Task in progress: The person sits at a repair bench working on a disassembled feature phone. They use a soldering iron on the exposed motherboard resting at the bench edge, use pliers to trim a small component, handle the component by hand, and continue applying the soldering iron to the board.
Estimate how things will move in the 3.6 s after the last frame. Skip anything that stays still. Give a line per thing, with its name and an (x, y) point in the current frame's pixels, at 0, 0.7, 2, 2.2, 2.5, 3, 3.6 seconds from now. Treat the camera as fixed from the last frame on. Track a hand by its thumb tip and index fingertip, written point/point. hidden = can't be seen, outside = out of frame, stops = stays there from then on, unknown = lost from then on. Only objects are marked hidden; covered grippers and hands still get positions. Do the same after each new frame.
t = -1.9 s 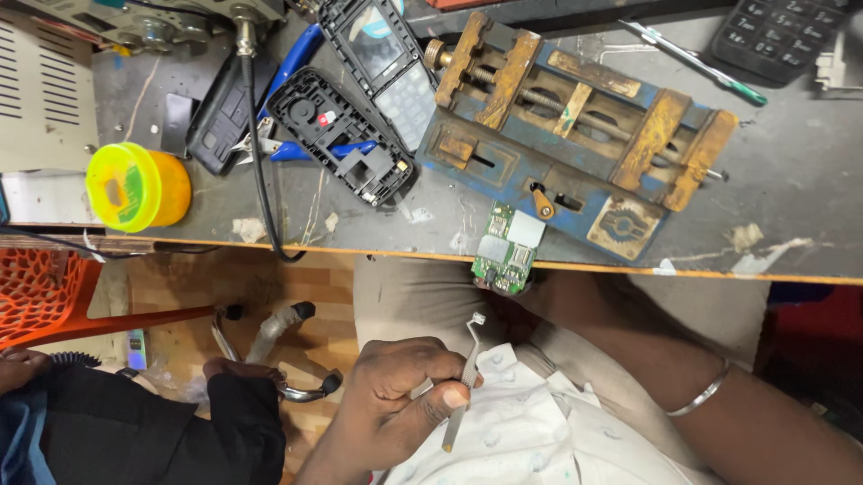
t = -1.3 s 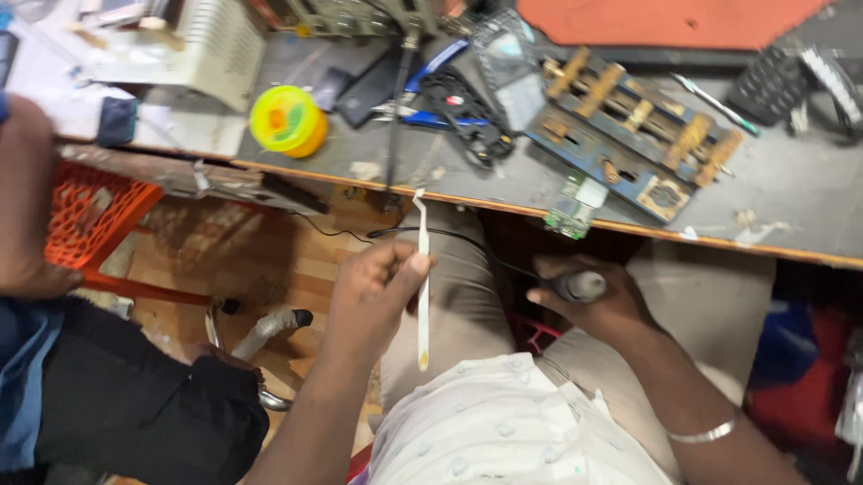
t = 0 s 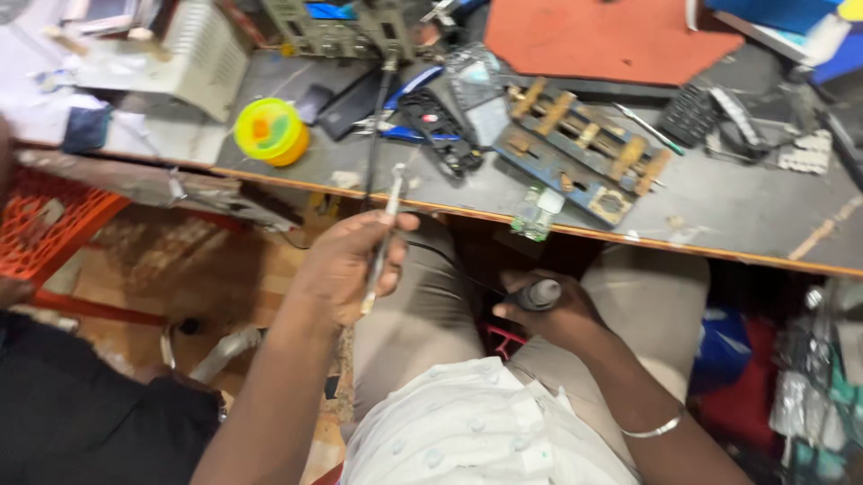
curved metal tweezers: (383, 242) (392, 195) (390, 185) (388, 184) (385, 184) (322, 312) hidden
black hot air gun handle: (537, 295) (534, 293) (534, 290) (534, 290) (535, 290) (404, 217) (148, 75)
left hand: (387, 220)/(410, 225) (385, 215)/(381, 220) (385, 193)/(397, 159) (383, 204)/(415, 158) (380, 198)/(379, 138) (374, 345)/(332, 283) (194, 144)/(151, 139)
right hand: (499, 314)/(511, 292) (498, 313)/(513, 293) (497, 310)/(510, 291) (496, 311)/(512, 290) (497, 311)/(514, 291) (373, 239)/(398, 234) (397, 261)/(397, 284)

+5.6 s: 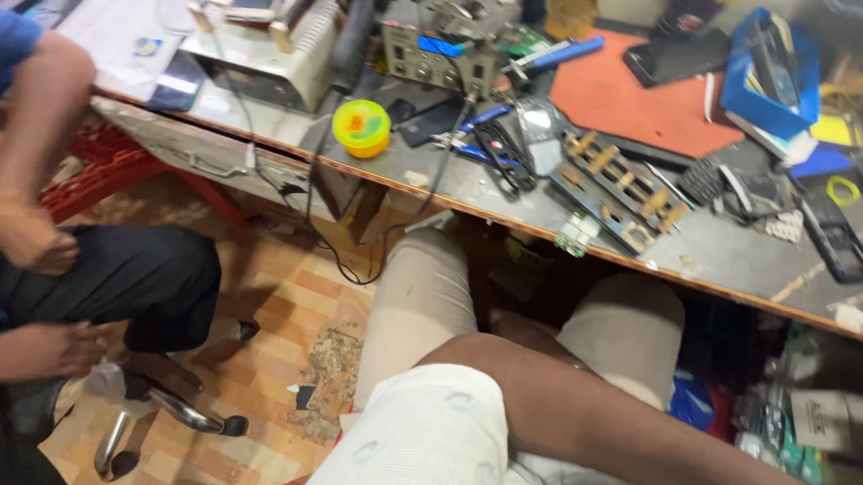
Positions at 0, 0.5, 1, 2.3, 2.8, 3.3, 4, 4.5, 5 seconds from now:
curved metal tweezers: hidden hidden (471, 251) (563, 173) (543, 174) (541, 167) (662, 221) (462, 296) (462, 280)
blue and brass PCB holder: (616, 193) (616, 193) (616, 193) (672, 181) (665, 187) (663, 186) (684, 170) (642, 130) (632, 126)
green phone motherboard: (577, 233) (577, 233) (577, 233) (567, 216) (586, 212) (586, 202) stops
tiny metal component: (482, 201) (482, 201) (482, 201) hidden hidden hidden hidden hidden (478, 271)
right hand: (505, 336)/(505, 332) (477, 323)/(480, 313) (570, 339)/(592, 296) (686, 227)/(735, 197) (673, 226)/(733, 199) (673, 230)/(733, 204) (690, 210)/(756, 191) (625, 173)/(697, 139) (526, 299)/(555, 268)

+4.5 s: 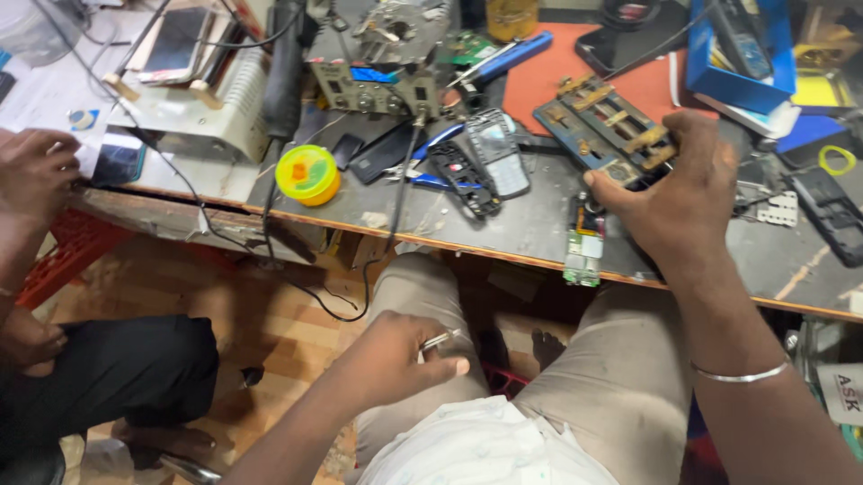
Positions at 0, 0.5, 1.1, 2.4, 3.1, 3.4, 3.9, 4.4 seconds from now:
curved metal tweezers: (434, 344) (439, 323) (607, 217) (622, 126) stops
blue-handled cutting pliers: (418, 164) (418, 164) (418, 164) (418, 164) (418, 164) (414, 165) (406, 178) (518, 140)
black phone inner frame: (465, 178) (465, 178) (465, 178) (452, 154) (440, 151) (446, 158) (457, 169) (468, 180)
phone front housing with keypad: (499, 152) (499, 152) (499, 152) (499, 152) (513, 134) (516, 142) (504, 130) (507, 152)
left hand: (464, 367)/(433, 358) (443, 336)/(450, 330) (411, 237)/(408, 226) (385, 192)/(371, 182) (373, 185)/(367, 176) (368, 176)/(363, 168) (369, 178)/(365, 169) (416, 212)/(418, 194)
right hand: (596, 178)/(669, 132) (507, 335)/(534, 294) (571, 206)/(583, 199) (475, 190)/(473, 172) (441, 194)/(445, 173) (429, 190)/(435, 175) (435, 192)/(430, 177) (561, 158)/(517, 131)

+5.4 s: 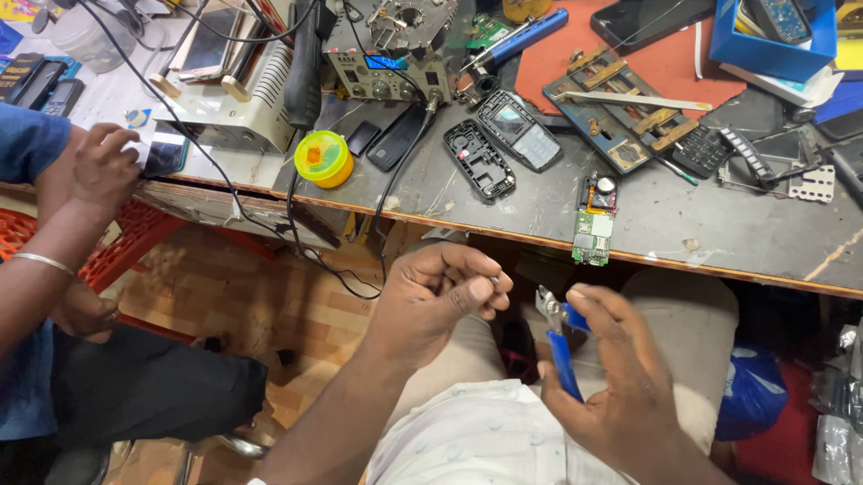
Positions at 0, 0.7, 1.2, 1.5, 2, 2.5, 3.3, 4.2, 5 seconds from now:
tiny metal component: (495, 280) (509, 292) (513, 293) (517, 298) (518, 296) (518, 293) (521, 298) (524, 296) (515, 293)
left hand: (481, 286)/(489, 268) (492, 300)/(500, 282) (498, 301)/(506, 282) (504, 303)/(512, 291) (503, 300)/(510, 286) (504, 299)/(511, 284) (509, 308)/(514, 292) (510, 307)/(517, 290) (503, 303)/(506, 285)
right hand: (547, 370)/(581, 302) (542, 337)/(568, 287) (540, 339)/(570, 287) (566, 351)/(575, 296) (561, 375)/(546, 311) (553, 349)/(567, 287) (565, 349)/(570, 295) (560, 376)/(562, 301) (546, 350)/(564, 289)

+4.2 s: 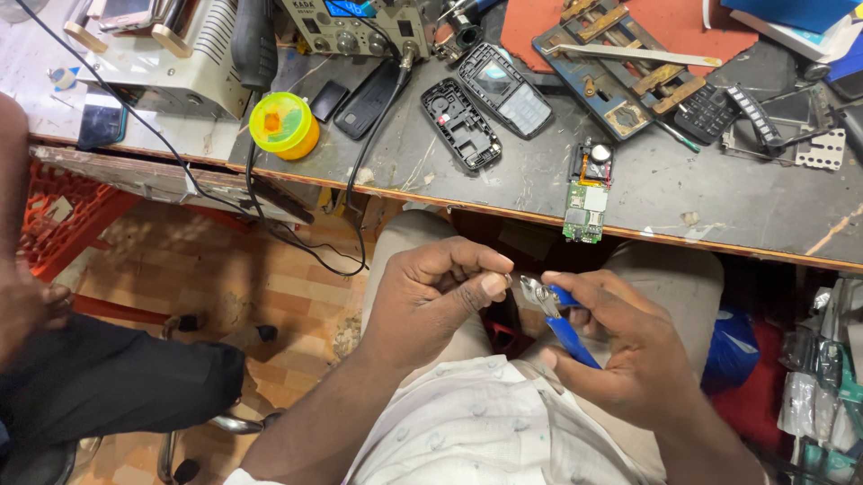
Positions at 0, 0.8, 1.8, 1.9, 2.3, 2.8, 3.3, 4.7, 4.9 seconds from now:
blue-handled cutting pliers: (556, 310) (538, 308) (544, 309) (550, 315) (548, 312) (549, 312) (558, 333) (555, 323) (555, 325)
tiny metal component: (511, 276) (501, 273) (503, 276) (505, 285) (508, 282) (507, 282) (512, 317) (515, 295) (515, 296)
left hand: (496, 289)/(504, 270) (489, 285)/(491, 264) (491, 285)/(496, 269) (491, 294)/(496, 277) (494, 293)/(499, 274) (495, 293)/(498, 275) (495, 317)/(505, 305) (500, 306)/(505, 288) (500, 303)/(505, 289)
right hand: (548, 357)/(551, 279) (534, 332)/(555, 269) (546, 338)/(555, 276) (553, 352)/(552, 285) (550, 350)/(556, 279) (550, 342)/(557, 275) (567, 375)/(548, 316) (554, 358)/(553, 298) (556, 368)/(549, 311)

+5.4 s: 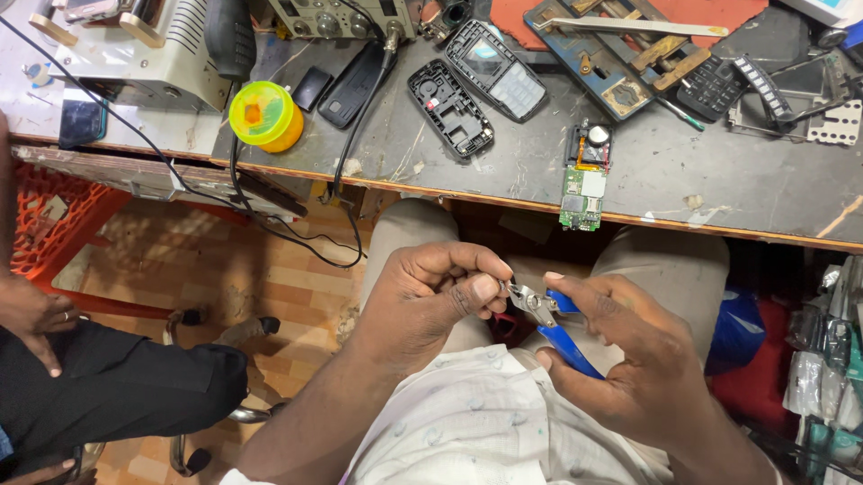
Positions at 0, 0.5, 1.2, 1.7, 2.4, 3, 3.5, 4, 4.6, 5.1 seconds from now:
blue-handled cutting pliers: (549, 317) (609, 277) (596, 289) (586, 304) (746, 134) (713, 108) stops
tiny metal component: (508, 284) (529, 313) (534, 338) (539, 355) hidden hidden (551, 308) (555, 315) (554, 320) (553, 324)
left hand: (487, 287)/(499, 270) (511, 313)/(495, 261) (519, 339)/(507, 273) (527, 352)/(518, 301) (485, 289)/(496, 278) (528, 247)/(522, 215) (548, 315)/(537, 286) (545, 320)/(542, 273) (541, 325)/(538, 276) (541, 326)/(536, 282)
right hand: (547, 361)/(552, 280) (554, 329)/(566, 286) (546, 352)/(554, 300) (547, 369)/(552, 324) (714, 167)/(790, 133) (679, 160)/(742, 126) (557, 325)/(557, 309) (556, 327)/(563, 313) stops

